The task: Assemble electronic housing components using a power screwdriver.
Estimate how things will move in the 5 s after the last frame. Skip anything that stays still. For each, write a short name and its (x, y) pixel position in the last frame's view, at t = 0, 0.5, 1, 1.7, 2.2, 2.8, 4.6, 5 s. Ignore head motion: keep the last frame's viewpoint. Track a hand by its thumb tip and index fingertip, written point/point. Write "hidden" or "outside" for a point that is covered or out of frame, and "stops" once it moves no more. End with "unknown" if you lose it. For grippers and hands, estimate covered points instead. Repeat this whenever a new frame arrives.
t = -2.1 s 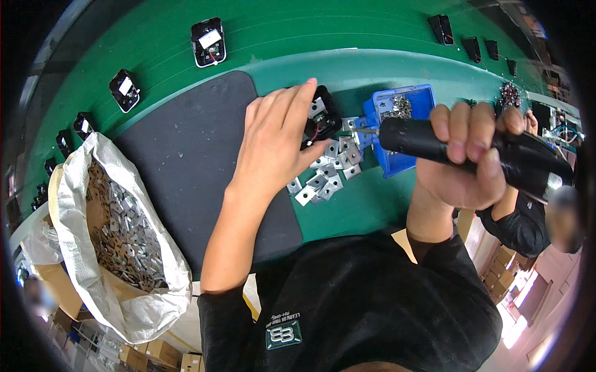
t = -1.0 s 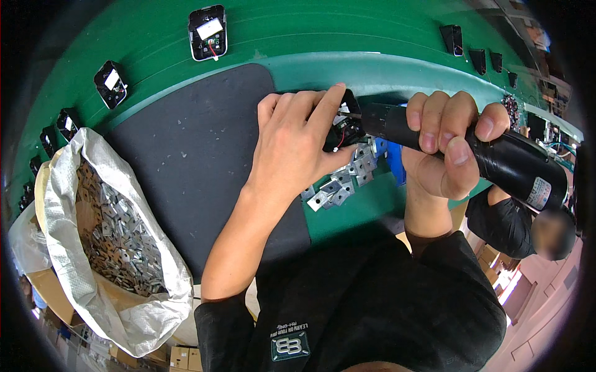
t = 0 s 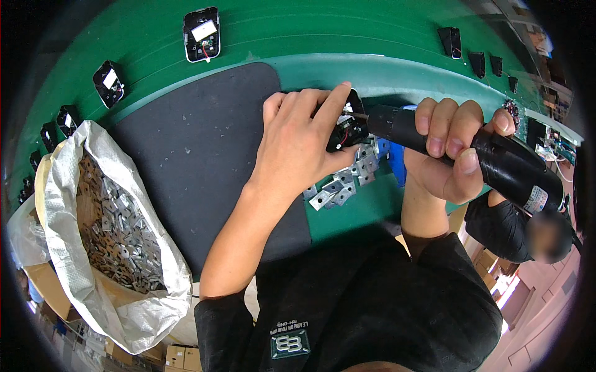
black power screwdriver: (466, 151) (459, 176) (539, 168) (545, 104) (558, 154) (548, 146) (536, 128) (546, 149)
black plastic housing: (347, 121) (340, 126) (374, 125) (352, 25) (363, 20) stops
left hand: (345, 150)/(346, 89) (343, 151)/(350, 92) (331, 144)/(333, 85) (314, 51)/outside (400, 133)/(398, 119) (397, 131)/(397, 130) (404, 140)/(405, 135) (417, 138)/(421, 132)
right hand: (465, 162)/(509, 114) (431, 175)/(475, 162) (554, 181)/(571, 129) (534, 156)/(541, 103) (548, 171)/(558, 121) (543, 145)/(547, 108) (530, 133)/(529, 90) (540, 142)/(545, 112)

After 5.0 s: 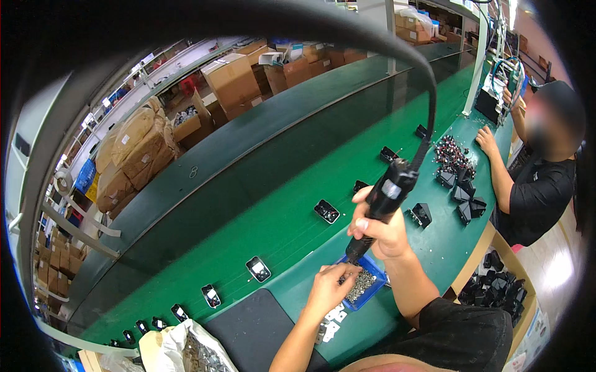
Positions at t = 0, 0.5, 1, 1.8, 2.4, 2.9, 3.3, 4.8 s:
black power screwdriver: (382, 206) (390, 203) (386, 205) (394, 205) (398, 206) (391, 215) (386, 217) (402, 202)
left hand: (355, 276)/(357, 270) (348, 270)/(350, 262) (347, 268)/(350, 261) (347, 268)/(353, 261) (352, 264)/(354, 253) (349, 268)/(346, 247) (306, 332)/(306, 324) (304, 224)/(298, 226)
right hand: (357, 224)/(357, 197) (371, 214)/(369, 189) (373, 211)/(367, 188) (381, 211)/(376, 184) (406, 195)/(388, 167) (405, 197)/(383, 173) (402, 192)/(384, 176) (410, 188)/(396, 159)

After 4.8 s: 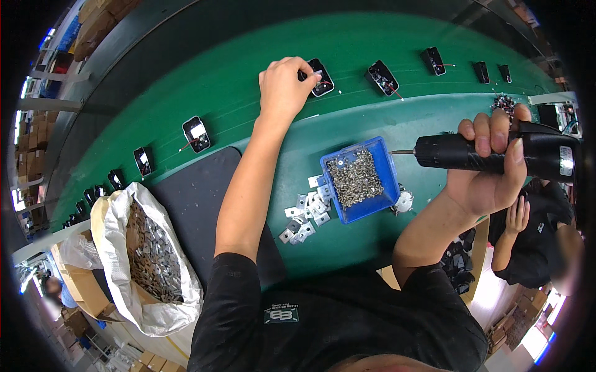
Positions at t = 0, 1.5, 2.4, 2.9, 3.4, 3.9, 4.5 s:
black power screwdriver: (494, 153) (427, 141) (330, 147) (319, 158) (428, 121) (431, 118) (442, 131)
black plastic housing: (319, 77) (280, 167) (291, 164) (293, 165) (279, 121) (254, 106) (225, 128)
small metal plate: (316, 76) (286, 163) (297, 157) (298, 158) (278, 115) (254, 102) (226, 123)
left hand: (316, 77)/(306, 76) (285, 182)/(276, 137) (303, 183)/(292, 136) (305, 181)/(293, 141) (289, 139)/(270, 96) (258, 118)/(245, 73) unknown
right hand: (520, 152)/(519, 98) (409, 143)/(417, 77) (316, 138)/(334, 88) (297, 155)/(323, 130) (410, 118)/(430, 45) (409, 109)/(417, 71) (439, 126)/(435, 78)

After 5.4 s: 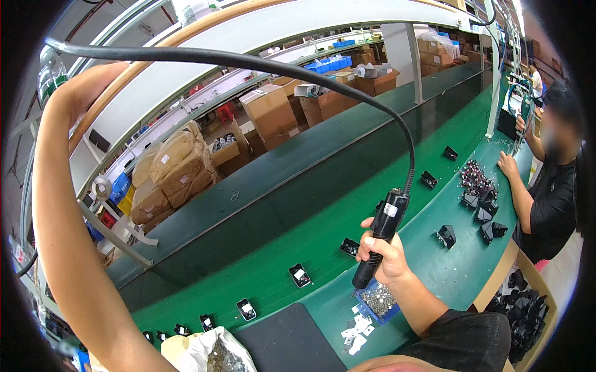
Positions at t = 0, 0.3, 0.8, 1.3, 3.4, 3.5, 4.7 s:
black power screwdriver: (382, 237) (385, 235) (389, 235) (389, 232) (417, 227) (415, 227) (415, 239)
left hand: (135, 65)/(141, 91) (144, 59)/(137, 47) (162, 59)/(140, 34) (160, 61)/(139, 30) (394, 297)/(392, 293) (392, 297)/(391, 294) (377, 285)/(372, 283)
right hand: (372, 238)/(369, 222) (370, 237)/(368, 221) (380, 235)/(377, 218) (380, 232)/(378, 216) (409, 225)/(399, 201) (411, 223)/(402, 199) (431, 222)/(416, 197)

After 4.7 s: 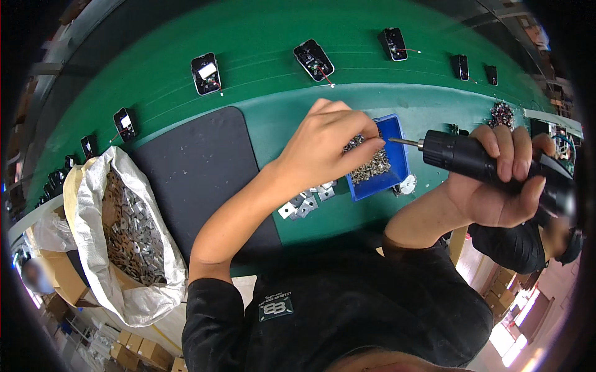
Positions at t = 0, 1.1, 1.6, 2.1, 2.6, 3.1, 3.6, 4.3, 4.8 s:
black power screwdriver: (498, 167) (480, 170) (478, 171) (465, 147) (455, 144) (458, 144) (461, 141) (459, 139) (456, 153)
black plastic housing: (314, 60) (314, 60) (314, 60) (314, 60) (314, 60) (314, 60) (314, 60) (314, 60) (320, 117)
small metal plate: hidden hidden hidden hidden hidden (273, 97) (270, 61) (258, 61) (320, 111)
left hand: (373, 146)/(369, 139) (365, 144)/(361, 132) (367, 146)/(364, 132) (302, 158)/(296, 137) (305, 184)/(294, 175) (271, 108)/(262, 107) (266, 67)/(258, 66) (269, 92)/(248, 44) (329, 144)/(325, 73)
right hand: (539, 195)/(550, 141) (529, 218)/(545, 162) (526, 221)/(545, 159) (519, 205)/(529, 173) (518, 186)/(518, 160) (515, 182)/(518, 138) (514, 184)/(521, 124) (513, 184)/(520, 122) (509, 195)/(525, 131)

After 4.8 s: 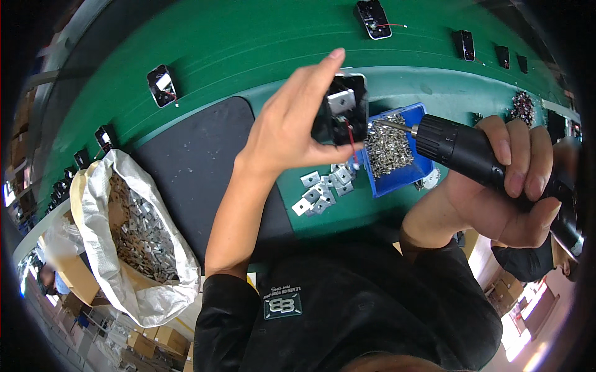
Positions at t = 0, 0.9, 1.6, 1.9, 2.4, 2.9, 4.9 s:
black power screwdriver: (498, 169) (487, 182) (519, 184) (518, 174) (517, 183) (518, 181) hidden
black plastic housing: (343, 110) (367, 135) (276, 52) (252, 61) stops
small metal plate: (342, 101) (367, 127) (273, 47) (254, 57) stops
left hand: (350, 137)/(347, 57) (372, 163)/(373, 93) (289, 73)/(264, 27) (341, 117)/(355, 74) (393, 163)/(391, 162) (406, 157)/(408, 146) (342, 172)/(338, 146)
right hand: (545, 229)/(570, 160) (510, 243)/(552, 214) (555, 253)/(554, 233) (551, 253)/(560, 233) (539, 258)/(557, 240) (542, 265)/(559, 241) unknown

